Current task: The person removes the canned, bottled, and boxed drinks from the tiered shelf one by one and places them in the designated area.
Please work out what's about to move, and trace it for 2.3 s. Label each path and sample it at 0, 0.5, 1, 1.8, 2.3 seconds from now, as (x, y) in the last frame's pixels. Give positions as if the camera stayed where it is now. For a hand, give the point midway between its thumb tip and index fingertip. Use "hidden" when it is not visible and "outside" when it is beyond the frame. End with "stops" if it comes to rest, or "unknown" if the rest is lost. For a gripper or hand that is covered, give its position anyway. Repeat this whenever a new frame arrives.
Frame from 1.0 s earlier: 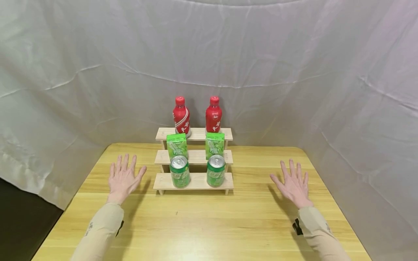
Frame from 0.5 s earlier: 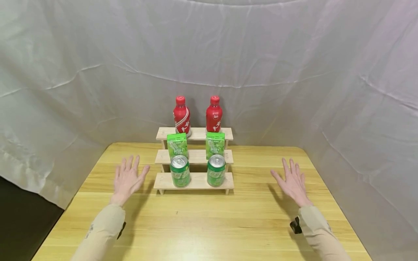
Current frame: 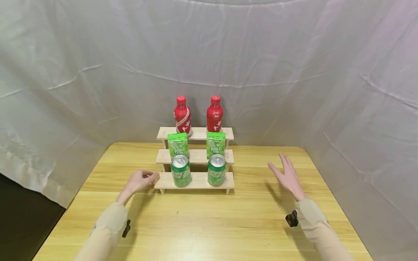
right hand: (277, 157) (272, 145) (266, 127) (239, 111) (224, 105)

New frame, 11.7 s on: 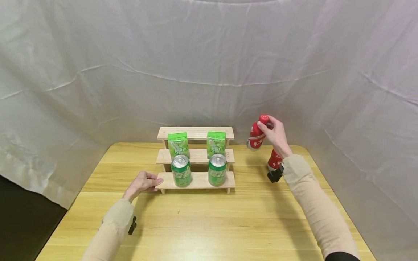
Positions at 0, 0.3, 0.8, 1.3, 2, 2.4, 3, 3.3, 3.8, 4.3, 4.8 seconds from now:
red drink bottle with white stripe: hidden (258, 143) (257, 154) stops
green drink carton: (216, 144) (216, 144) (216, 144) (216, 144) (216, 144) (216, 144) (216, 144) (216, 144) (216, 144) (219, 144) (230, 144)

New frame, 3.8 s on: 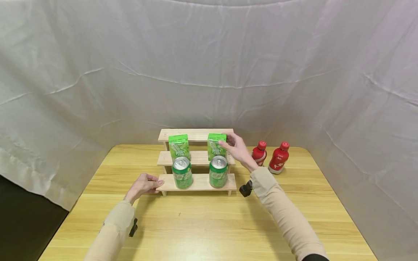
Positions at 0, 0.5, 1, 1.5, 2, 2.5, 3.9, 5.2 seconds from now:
green drink carton: (217, 146) (219, 146) (231, 146) (251, 154) (272, 162) (285, 173) (283, 179) (280, 179)
right hand: (221, 139) (224, 138) (237, 138) (258, 145) (282, 154) (295, 165) (293, 171) (287, 151)

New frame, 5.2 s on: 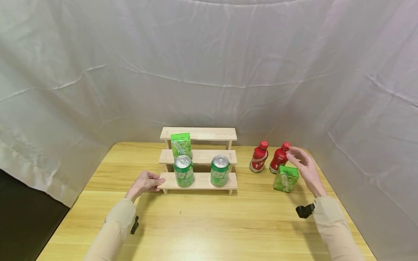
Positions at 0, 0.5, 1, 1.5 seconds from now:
right hand: (289, 152) (267, 139) (243, 130) (220, 126)

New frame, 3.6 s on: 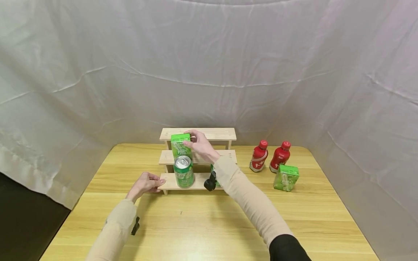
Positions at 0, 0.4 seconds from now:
green drink carton: (182, 146) (193, 139)
right hand: (185, 138) (196, 131)

